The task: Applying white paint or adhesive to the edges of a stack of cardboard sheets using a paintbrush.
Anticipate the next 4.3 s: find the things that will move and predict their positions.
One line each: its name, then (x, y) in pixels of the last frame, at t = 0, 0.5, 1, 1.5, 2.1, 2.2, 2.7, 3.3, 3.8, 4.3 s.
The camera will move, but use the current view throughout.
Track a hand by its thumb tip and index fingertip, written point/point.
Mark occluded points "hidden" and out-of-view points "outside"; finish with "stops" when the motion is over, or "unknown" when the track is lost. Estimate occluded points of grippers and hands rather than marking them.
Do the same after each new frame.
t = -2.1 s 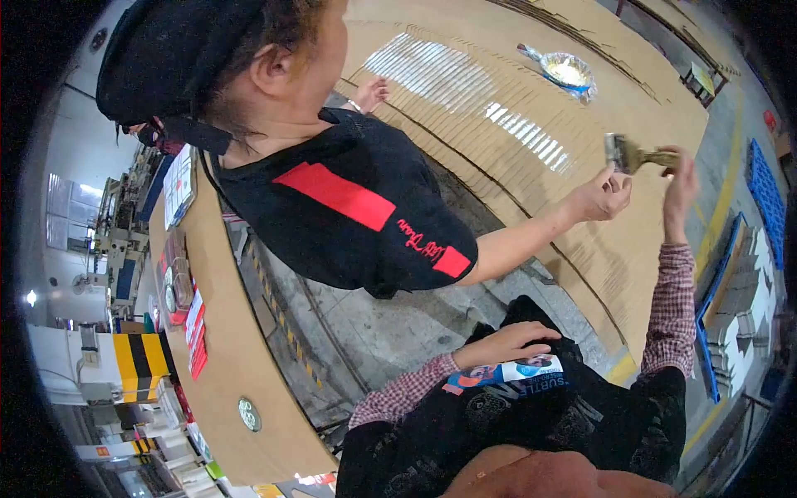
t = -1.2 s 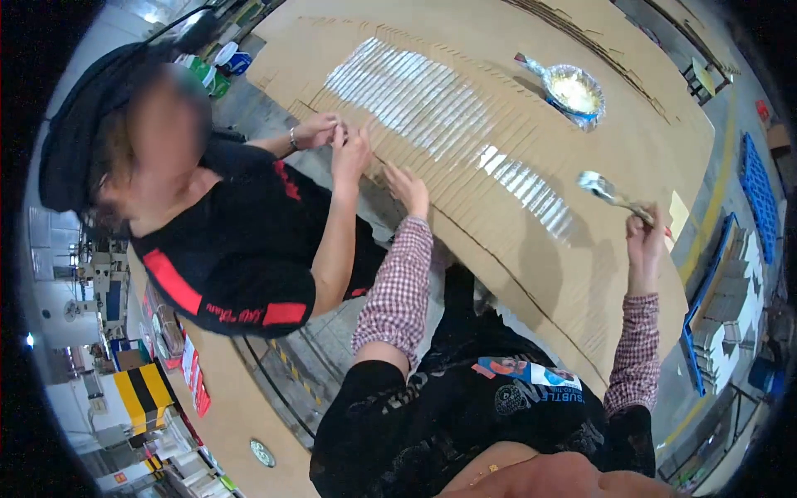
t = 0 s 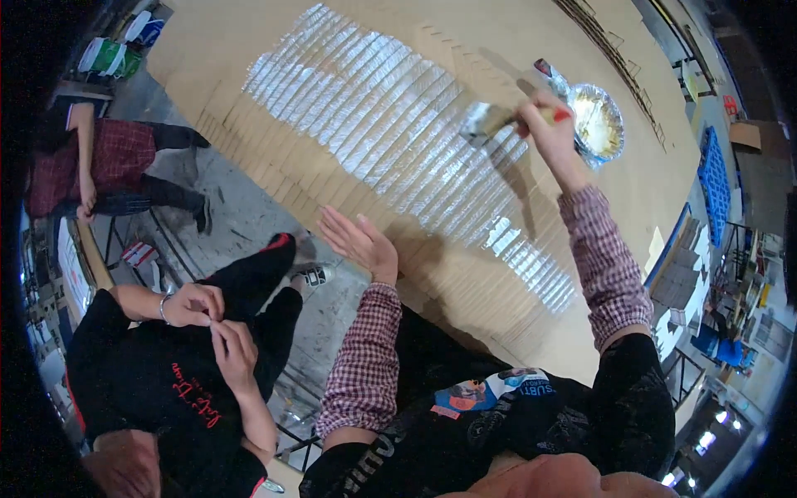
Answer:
paintbrush with red-tipped wooden handle: (508, 118) (536, 146) (534, 141) (504, 123) (465, 220) (418, 202) (440, 226) (506, 222) (638, 127) (612, 113)
right hand: (522, 105)/(521, 112) (556, 142)/(555, 150) (559, 129)/(555, 140) (517, 99)/(519, 110) (460, 220)/(484, 215) (412, 206)/(435, 196) (437, 237)/(457, 227) (514, 224)/(525, 228) (648, 115)/(646, 118) (621, 96)/(618, 103)

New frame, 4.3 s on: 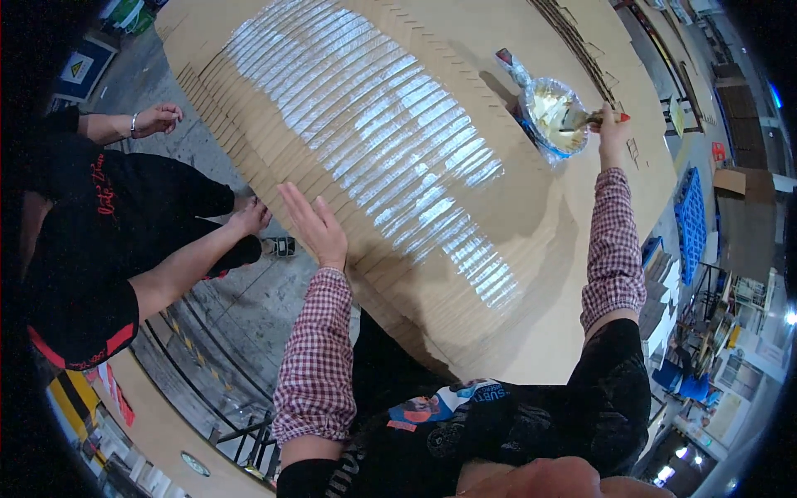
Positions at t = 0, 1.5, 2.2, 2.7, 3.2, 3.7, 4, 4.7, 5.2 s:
paintbrush with red-tipped wooden handle: (590, 120) (535, 336) (561, 320) (538, 234) (496, 247) (472, 172) (489, 243) (458, 242) (483, 275)
left hand: (320, 198)/(288, 182) (361, 234)/(329, 220) unknown
right hand: (601, 103)/(598, 111) (539, 336)/(543, 342) (574, 310)/(575, 320) (549, 209)/(550, 218) (493, 220)/(506, 235) (478, 138)/(487, 154) (483, 221)/(498, 235) (462, 247)/(471, 250) (487, 282)/(494, 284)

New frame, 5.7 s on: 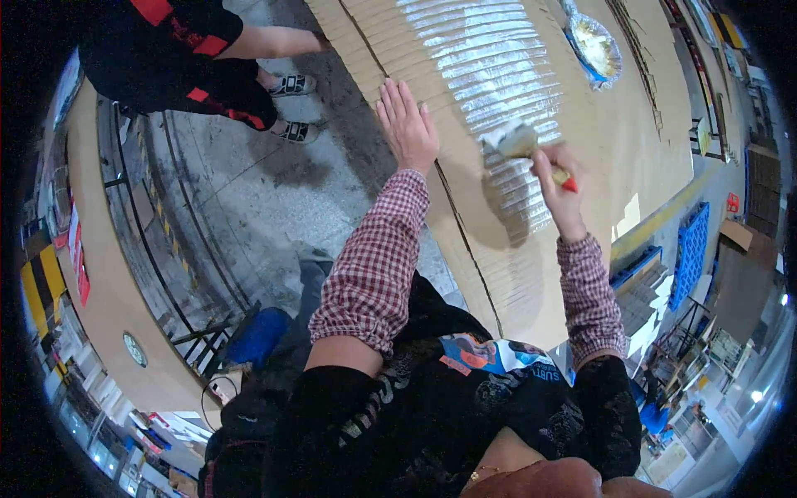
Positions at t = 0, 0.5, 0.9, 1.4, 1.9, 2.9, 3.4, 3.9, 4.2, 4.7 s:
paintbrush with red-tipped wooden handle: (534, 153) (546, 83) (575, 201) (572, 152) (634, 126) (582, 123) (587, 165) (591, 198) (601, 181) (530, 155)
right hand: (541, 163)/(543, 170) (555, 81)/(550, 82) (587, 181)/(584, 194) (588, 150)/(581, 157) (657, 143)/(643, 129) (595, 116)/(591, 122) (601, 161)/(595, 166) (604, 195)/(598, 203) (614, 180)/(607, 185) (532, 159)/(534, 160)

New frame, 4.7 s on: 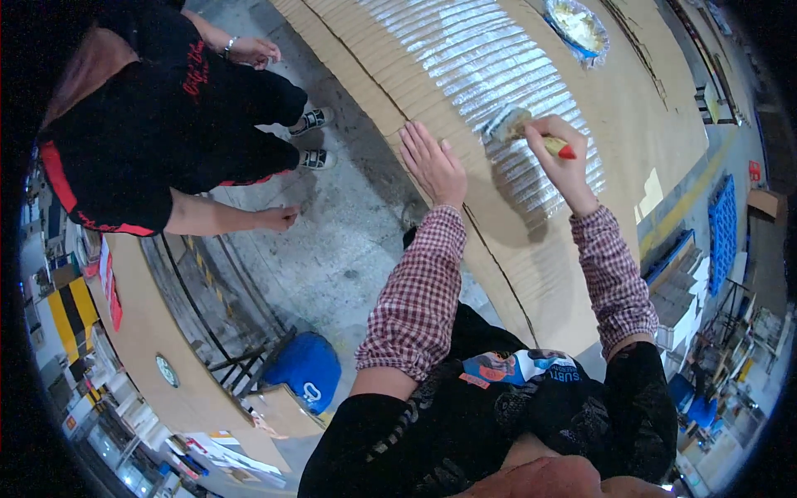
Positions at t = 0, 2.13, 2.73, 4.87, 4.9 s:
paintbrush with red-tipped wooden handle: (529, 131) (570, 45) (550, 26) (640, 289) (638, 291)
plastic-lined blue glue scoop: (577, 26) (577, 26) (577, 26) (578, 47) (588, 56)
left hand: (445, 143)/(416, 124) (391, 105)/(358, 96) (385, 84)/(357, 73) (547, 17)/(541, 14) (550, 19)/(544, 16)
right hand: (531, 134)/(535, 135) (584, 38)/(579, 43) (555, 15)/(553, 25) (654, 322)/(650, 316) (654, 316)/(651, 309)

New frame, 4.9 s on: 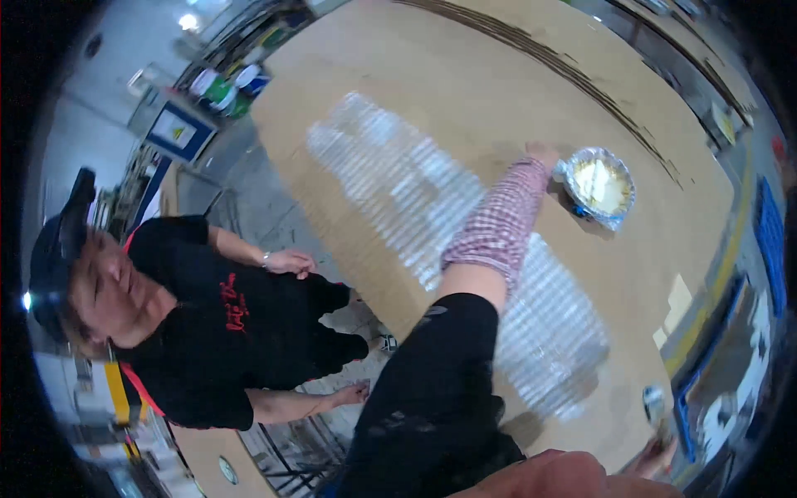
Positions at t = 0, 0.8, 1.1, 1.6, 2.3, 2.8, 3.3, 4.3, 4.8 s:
paintbrush with red-tipped wooden handle: (658, 420) (663, 276) (673, 266) (679, 277) (586, 398) (626, 427) (637, 438) (575, 428) (587, 447)
plastic-lined blue glue scoop: (598, 183) (655, 275) stops
left hand: (555, 156)/(550, 152) (490, 332)/(469, 305) (441, 355)/(418, 345) (452, 358)/(429, 347) (505, 397)/(480, 385) (495, 396)/(473, 385) (499, 395)/(476, 385) (506, 392)/(481, 381) (503, 389)/(477, 381)
right hand: (672, 441)/(671, 434) (673, 260)/(672, 271) (686, 252)/(679, 260) (697, 272)/(691, 272) (585, 402)/(589, 399) (633, 426)/(631, 428) (641, 426)/(642, 432) (580, 430)/(584, 431) (593, 453)/(595, 452)

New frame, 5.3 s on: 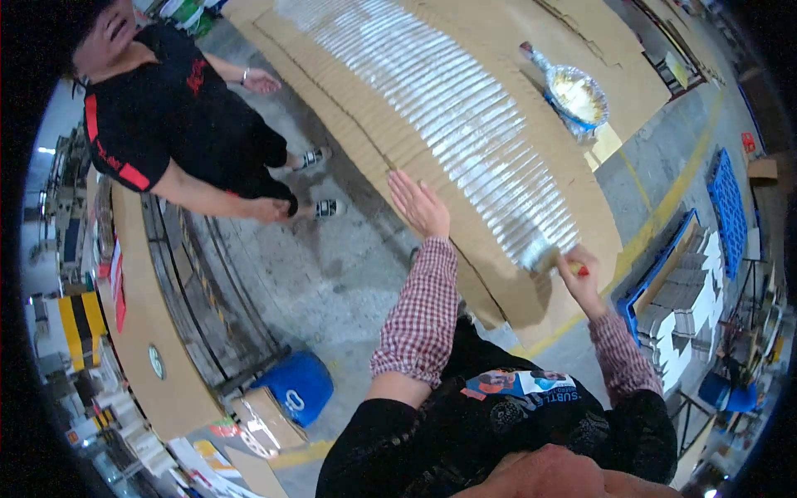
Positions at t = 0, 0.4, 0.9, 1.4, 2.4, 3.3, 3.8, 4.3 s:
paintbrush with red-tipped wooden handle: (553, 259) (507, 138) (572, 184) (613, 204) (612, 207) (580, 190) (522, 129) (517, 101)
left hand: (423, 181)/(396, 169) (420, 183)/(391, 172) (409, 179)/(383, 168) (364, 154)/(343, 153) (365, 154)/(346, 154) (378, 160)/(354, 160) (386, 165)/(364, 157) (390, 166)/(368, 158)
right hand: (558, 258)/(564, 261) (507, 128)/(509, 135) (582, 175)/(577, 175) (628, 210)/(623, 207) (630, 211)/(619, 215) (600, 191)/(590, 193) (532, 122)/(535, 125) (529, 96)/(530, 99)

